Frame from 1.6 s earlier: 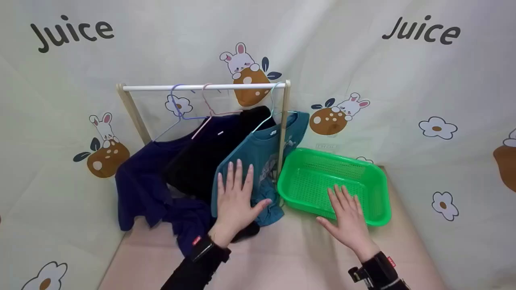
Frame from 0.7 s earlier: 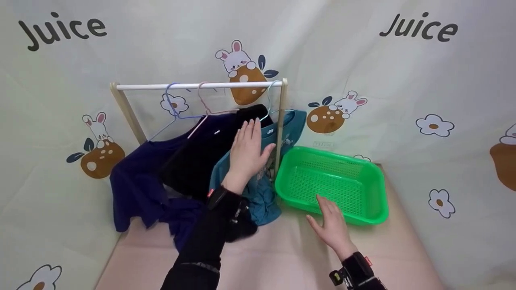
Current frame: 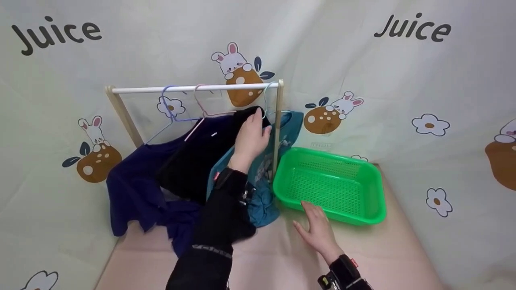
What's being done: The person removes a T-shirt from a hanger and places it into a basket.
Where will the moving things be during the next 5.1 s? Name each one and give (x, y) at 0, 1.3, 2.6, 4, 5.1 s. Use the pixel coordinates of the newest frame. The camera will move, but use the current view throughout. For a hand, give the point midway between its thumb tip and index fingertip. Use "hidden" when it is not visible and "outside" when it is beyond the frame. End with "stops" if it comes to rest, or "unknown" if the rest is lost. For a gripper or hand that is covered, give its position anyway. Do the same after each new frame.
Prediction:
teal T-shirt: (260, 171) (240, 174) (220, 186) (243, 198) (251, 205)
light turquoise hanger: (264, 122) (226, 141) (194, 161) (229, 166) (227, 169)
left hand: (261, 119) (219, 141) (189, 165) (227, 163) (218, 169)
right hand: (295, 214) (297, 212) (302, 199) (303, 184) (329, 195)

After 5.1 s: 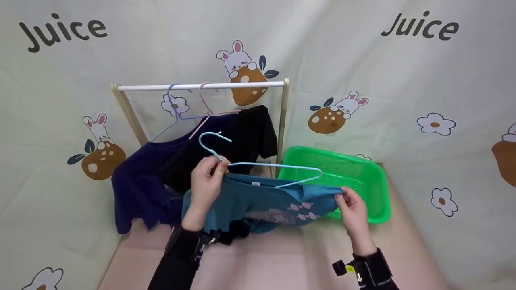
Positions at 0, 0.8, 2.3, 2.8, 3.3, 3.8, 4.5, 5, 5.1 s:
teal T-shirt: (256, 203) (255, 218) (256, 220) stops
light turquoise hanger: (232, 168) (257, 183) (283, 187) (314, 177) (302, 183) (286, 191) (224, 154) (216, 140) (219, 137)
left hand: (223, 167) (246, 179) (237, 187) (229, 195) (230, 194) (227, 200) (169, 189) (164, 181) (168, 178)
right hand: (333, 194) (329, 202) (336, 199) (367, 198) (355, 203) (339, 202) (342, 199) (340, 200) (336, 202)

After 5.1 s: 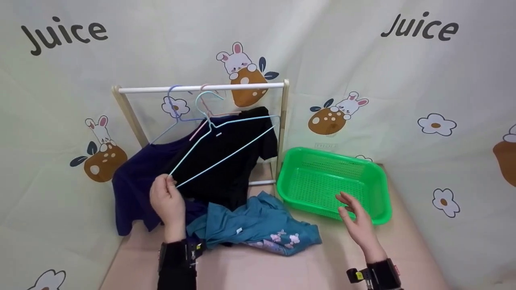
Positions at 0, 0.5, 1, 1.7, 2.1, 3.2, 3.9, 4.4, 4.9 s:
teal T-shirt: (256, 225) (256, 225) (256, 225) (256, 225) (259, 224) (260, 219) (298, 167) (345, 156) (354, 188)
light turquoise hanger: (219, 139) (240, 126) (260, 129) stops
left hand: (168, 180) (189, 160) (209, 155) (211, 170) (220, 187) (220, 204) (218, 204) (214, 206) (210, 204)
right hand: (337, 203) (324, 208) (305, 217) (278, 237) (280, 240) (289, 214) (327, 149) (376, 138) (376, 172)

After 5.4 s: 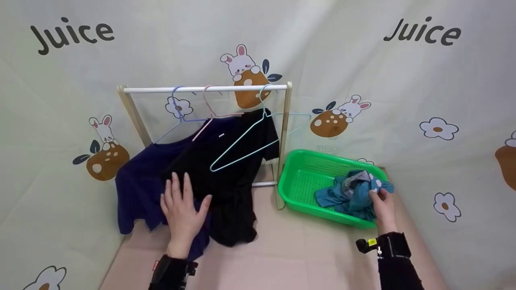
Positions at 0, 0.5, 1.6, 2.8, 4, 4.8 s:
black T-shirt: (223, 176) (223, 176) (223, 176) (230, 174) (232, 183) (231, 196)
pink hanger: (214, 122) (214, 122) (214, 122) (215, 122) (209, 140) (206, 161)
left hand: (196, 187) (194, 164) (211, 130) (218, 121) (201, 139) (200, 161)
right hand: (375, 192) (373, 192) (347, 208) (339, 210) (326, 208) (323, 210)

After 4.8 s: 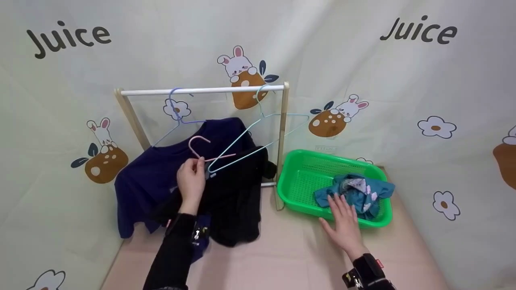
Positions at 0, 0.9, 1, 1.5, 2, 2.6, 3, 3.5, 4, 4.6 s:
black T-shirt: (228, 197) (230, 208) (231, 209) (239, 210) (249, 209) (252, 215) (252, 215) (254, 211) (257, 215) (262, 225)
pink hanger: (205, 163) (208, 186) (210, 188) (225, 190) (242, 198) (249, 199) (248, 198) (239, 194) (240, 194) (257, 205)
left hand: (198, 163) (200, 186) (203, 188) (219, 190) (237, 197) (245, 197) (244, 196) (233, 193) (232, 193) (252, 200)
right hand: (322, 210) (315, 210) (313, 209) (307, 204) (301, 202) (302, 208) (308, 206) (324, 201) (325, 210) (308, 210)

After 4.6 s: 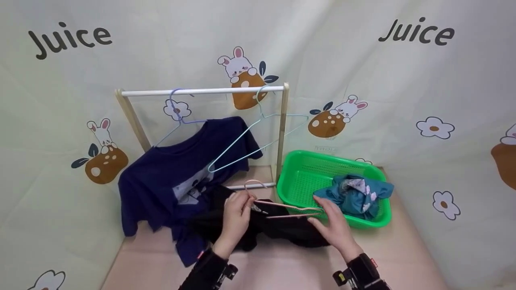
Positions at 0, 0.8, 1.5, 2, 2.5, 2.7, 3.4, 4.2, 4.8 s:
pink hanger: (257, 205) (268, 202) (278, 192) (300, 187) (311, 185) (311, 185) (300, 194) (279, 187) (232, 156)
left hand: (252, 200) (256, 193) (240, 189) (216, 179) (216, 182) (225, 185) (242, 191) (222, 197) (186, 189)
right hand: (308, 210) (307, 213) (320, 205) (342, 208) (352, 209) (352, 209) (343, 212) (341, 200) (343, 204)

